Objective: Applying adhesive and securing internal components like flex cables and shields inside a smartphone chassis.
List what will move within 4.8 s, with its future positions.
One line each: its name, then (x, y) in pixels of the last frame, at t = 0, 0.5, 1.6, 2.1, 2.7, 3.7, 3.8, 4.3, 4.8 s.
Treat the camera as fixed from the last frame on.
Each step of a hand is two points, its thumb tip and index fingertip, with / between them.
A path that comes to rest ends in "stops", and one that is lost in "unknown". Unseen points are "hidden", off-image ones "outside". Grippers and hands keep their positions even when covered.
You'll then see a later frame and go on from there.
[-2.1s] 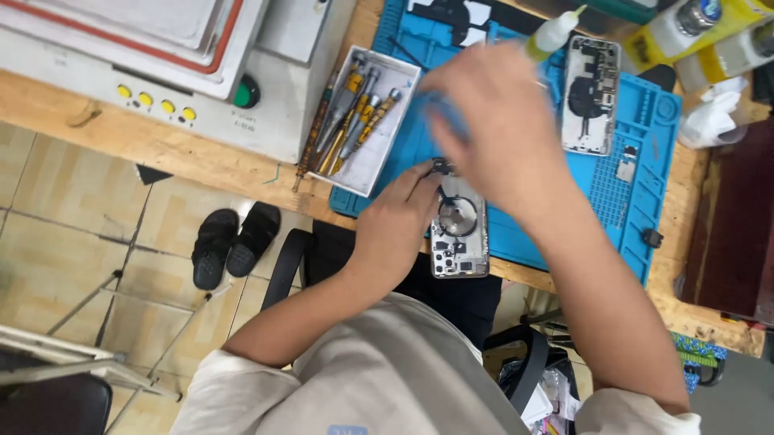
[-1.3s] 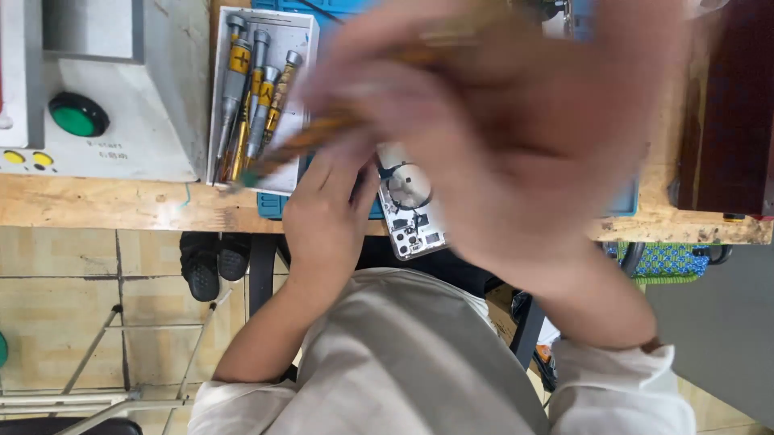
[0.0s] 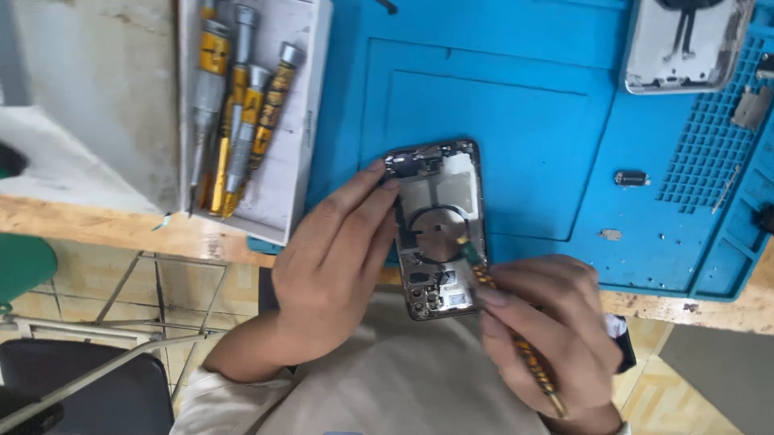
open smartphone chassis with round coil ring: (438, 230) outside outside (428, 307) (433, 272) (436, 257) stops
gold patterned craft knife with green collar: (512, 329) (298, 250) (387, 311) (475, 307) (474, 283) (468, 276) (467, 277) (457, 275) (457, 273)
left hand: (389, 209)/(394, 185) (354, 363)/(338, 349) (163, 220)/(124, 218) (395, 300)/(398, 262) (389, 249)/(395, 227) (392, 238)/(396, 221) (394, 235)/(397, 224) (393, 241)/(397, 228) (378, 224)/(397, 201)
right hand: (482, 315)/(486, 291) (258, 295)/(246, 276) (318, 381)/(288, 359) (457, 321)/(455, 309) (454, 292)/(452, 272) (455, 273)/(450, 262) (455, 276)/(451, 261) (456, 280)/(441, 263) (447, 285)/(452, 264)

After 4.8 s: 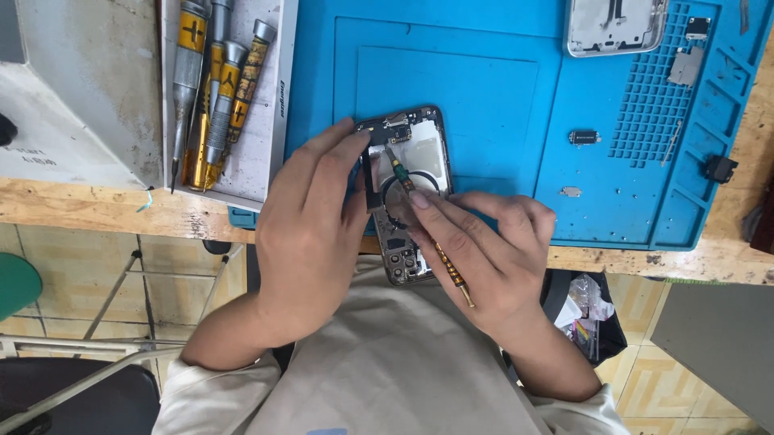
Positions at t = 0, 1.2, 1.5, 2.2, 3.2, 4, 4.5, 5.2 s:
open smartphone chassis with round coil ring: (408, 195) (420, 227) (420, 227) (401, 219) (372, 239) (370, 242) (368, 242) (358, 251)
gold patterned craft knife with green collar: (433, 231) (263, 110) (209, 72) (202, 111) stops
silver screwdriver with wide yellow cross-marked band: (186, 73) (188, 51) (93, 88) (681, 378) (457, 265) (449, 268) (445, 268) (384, 260)
left hand: (351, 171)/(364, 139) (161, 116)/(178, 118) (65, 172)/(27, 129) (379, 269)/(403, 258) (336, 287)/(364, 281) (335, 286)/(362, 282) (333, 284)/(361, 280) (319, 293)/(356, 287)
right hand: (417, 221)/(418, 198) (272, 209)/(241, 170) (205, 236)/(197, 164) (723, 415)/outside (449, 299)/(462, 251) (439, 305)/(448, 255) (439, 308)/(445, 258) (377, 330)/(392, 308)

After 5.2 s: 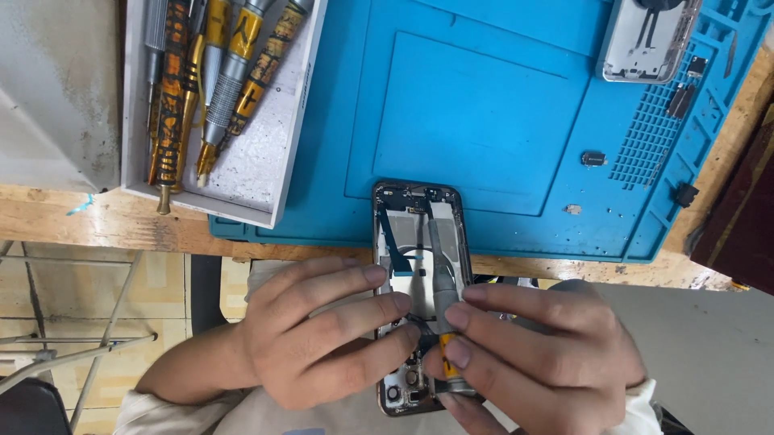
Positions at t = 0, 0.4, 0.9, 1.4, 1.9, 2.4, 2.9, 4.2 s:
open smartphone chassis with round coil ring: (421, 294) (416, 287) (410, 289) (421, 303) (436, 350) (447, 389) (443, 370) (440, 331)
silver screwdriver with wide yellow cross-marked band: (445, 302) (434, 298) (441, 285) (454, 307) (469, 346) (483, 385) (484, 352) (473, 335)
left hand: (380, 350)/(412, 333) (381, 346)/(407, 330) (366, 351)/(401, 330) (382, 353)/(410, 335) (408, 431)/(426, 377) outside/(429, 402) outside/(427, 390) (419, 377)/(433, 374)
right hand: (443, 386)/(461, 361) (428, 391)/(449, 345) (437, 388)/(427, 346) (454, 390)/(462, 349) (461, 397)/(489, 373) (472, 400)/(484, 383) (485, 395)/(511, 360) (492, 377)/(496, 353)

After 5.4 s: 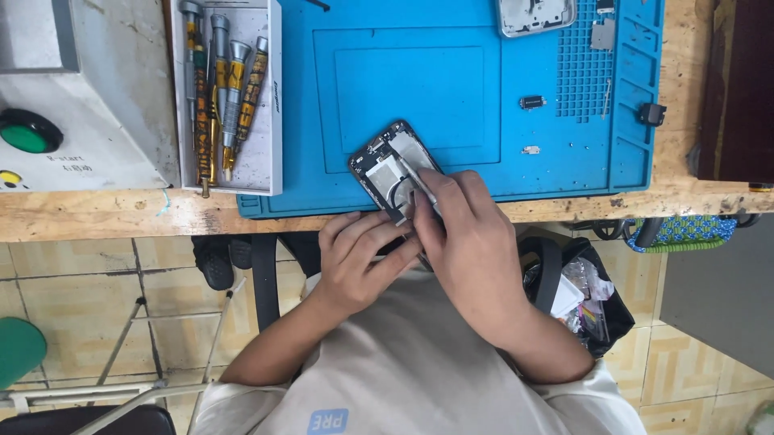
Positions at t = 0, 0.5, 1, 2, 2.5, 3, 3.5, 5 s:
silver screwdriver with wide yellow cross-marked band: (427, 193) (423, 184) (420, 180) (418, 177) (428, 181) (416, 169) stops
left hand: (419, 249)/(423, 239) (442, 270)/(422, 241) (442, 270)/(421, 243) (443, 268)/(422, 240) (440, 262)/(419, 235) stops
right hand: (418, 199)/(422, 173) (423, 197)/(420, 167) (421, 196)/(419, 167) (420, 183)/(414, 157) (417, 177)/(419, 144) (422, 179)/(410, 148) stops

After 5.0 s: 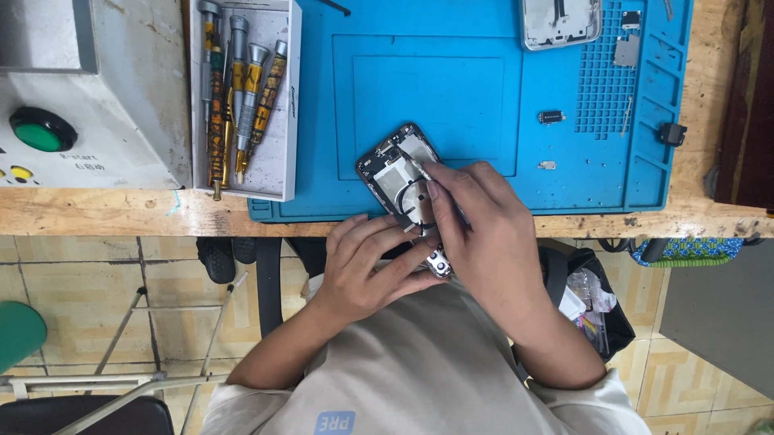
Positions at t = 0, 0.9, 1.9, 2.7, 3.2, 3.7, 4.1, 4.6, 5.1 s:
open smartphone chassis with round coil ring: (414, 196) (432, 190) (418, 192) (417, 190) (394, 180) (390, 174) stops
silver screwdriver with wide yellow cross-marked band: (428, 181) (549, 246) hidden (585, 251) (383, 183) (382, 176) (383, 176) (392, 192) (392, 176)
left hand: (449, 275)/(430, 246) (456, 274)/(442, 239) (435, 278)/(421, 239) (440, 274)/(426, 240) (411, 267)/(393, 242) (406, 255)/(389, 239) (411, 256)/(391, 239) (393, 245)/(393, 245) (402, 251)/(399, 244)
right hand: (436, 190)/(425, 163) (545, 256)/(540, 223) (595, 255)/(580, 205) (594, 275)/(585, 214) (392, 202)/(387, 171) (389, 196)/(384, 163) (391, 196)/(386, 163) (387, 198)/(385, 166) (402, 187)/(401, 178)

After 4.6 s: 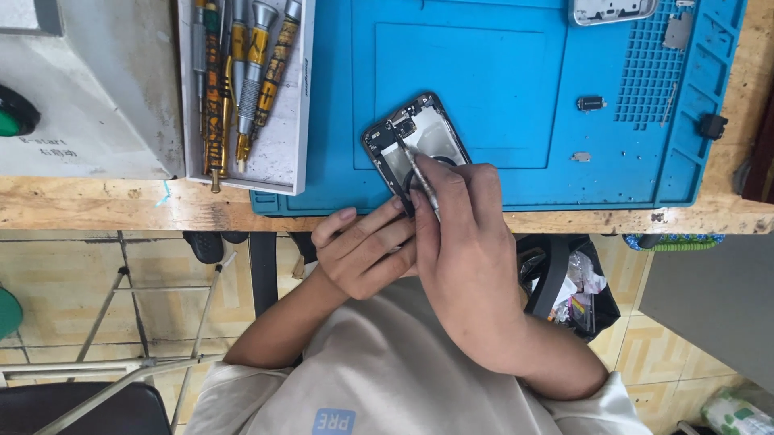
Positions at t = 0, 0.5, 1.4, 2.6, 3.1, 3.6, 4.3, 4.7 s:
silver screwdriver with wide yellow cross-marked band: (426, 191) (425, 171) (418, 179) (436, 206) (441, 212) stops
left hand: (424, 250)/(419, 247) (431, 256)/(424, 245) (429, 269)/(424, 251) (442, 281)/(423, 250) (447, 277)/(425, 248) stops
right hand: (419, 197)/(419, 160) (437, 185)/(435, 173) (425, 192)/(419, 170) (422, 194)/(420, 168) (423, 201)/(418, 167) stops

